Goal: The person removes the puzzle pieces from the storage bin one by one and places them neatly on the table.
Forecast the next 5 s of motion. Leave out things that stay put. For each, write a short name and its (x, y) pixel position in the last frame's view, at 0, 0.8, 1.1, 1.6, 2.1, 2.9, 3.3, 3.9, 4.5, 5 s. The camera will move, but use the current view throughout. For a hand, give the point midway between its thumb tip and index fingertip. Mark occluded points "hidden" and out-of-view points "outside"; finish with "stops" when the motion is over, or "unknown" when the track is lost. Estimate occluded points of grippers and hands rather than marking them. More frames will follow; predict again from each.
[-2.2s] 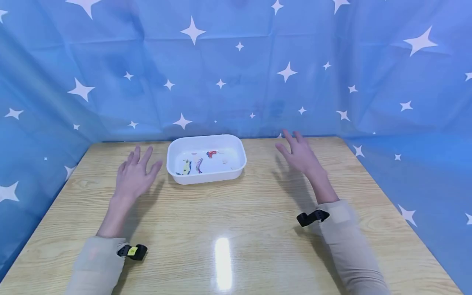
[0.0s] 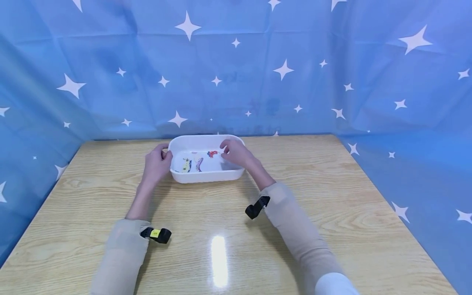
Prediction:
tiny purple puzzle piece: (225, 161) (226, 164) (226, 165) (225, 157) (227, 151) (246, 140) (258, 145) (258, 151) stops
right hand: (227, 151) (234, 163) (231, 162) (230, 154) (233, 148) (253, 138) (264, 142) (265, 149) (266, 148) (265, 140)

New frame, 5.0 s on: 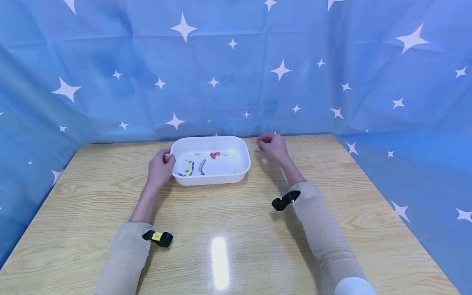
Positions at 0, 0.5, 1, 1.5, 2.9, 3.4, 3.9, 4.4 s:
small pale green puzzle piece: (225, 154) (225, 154) (225, 154) hidden (221, 153) (219, 152) (220, 145) (225, 141)
right hand: (263, 141) (248, 135) (232, 142) (227, 148) (226, 156) (222, 149) (225, 144) (230, 141)

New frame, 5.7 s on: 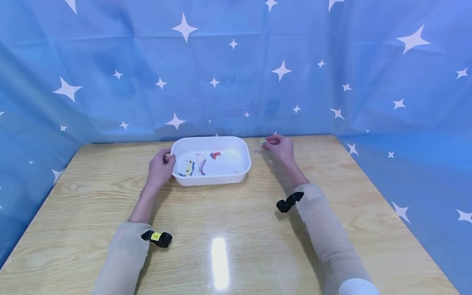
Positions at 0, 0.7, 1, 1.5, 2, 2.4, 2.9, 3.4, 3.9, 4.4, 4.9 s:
small pale green puzzle piece: (264, 142) (266, 151) stops
right hand: (271, 142) (273, 150) (273, 150) (273, 144) (260, 137) (244, 136) (224, 147) (219, 154) (218, 159) stops

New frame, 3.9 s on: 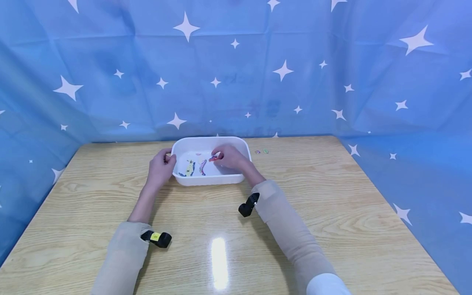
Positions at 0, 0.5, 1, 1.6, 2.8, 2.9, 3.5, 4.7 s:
red puzzle piece: (215, 157) (214, 161) (214, 161) (224, 147) (270, 148) (272, 149) (276, 150) hidden
right hand: (219, 159) (219, 161) (221, 158) (234, 148) (280, 147) (283, 149) (287, 151) (273, 142)

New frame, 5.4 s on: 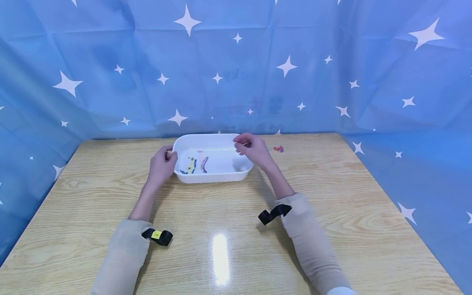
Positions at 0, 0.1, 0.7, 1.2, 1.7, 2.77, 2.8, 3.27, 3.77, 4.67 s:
curved pink puzzle piece: (204, 165) (204, 165) (204, 165) (204, 165) (203, 168) (202, 151) (203, 150) (223, 138) (249, 130) (291, 137)
right hand: (241, 143) (236, 145) (219, 153) (212, 157) (211, 166) (214, 157) (215, 156) (234, 145) (258, 139) (299, 146)

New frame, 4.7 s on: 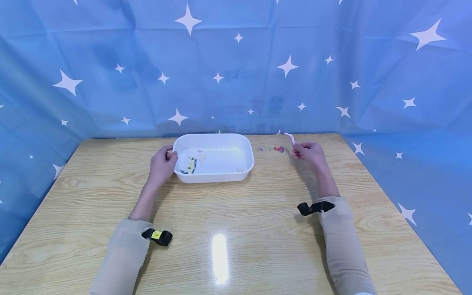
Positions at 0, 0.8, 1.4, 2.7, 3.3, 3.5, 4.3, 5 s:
curved pink puzzle piece: (291, 138) (291, 147) stops
right hand: (300, 146) (302, 153) (302, 151) (256, 141) (227, 158) (223, 166) (222, 173) (223, 166)

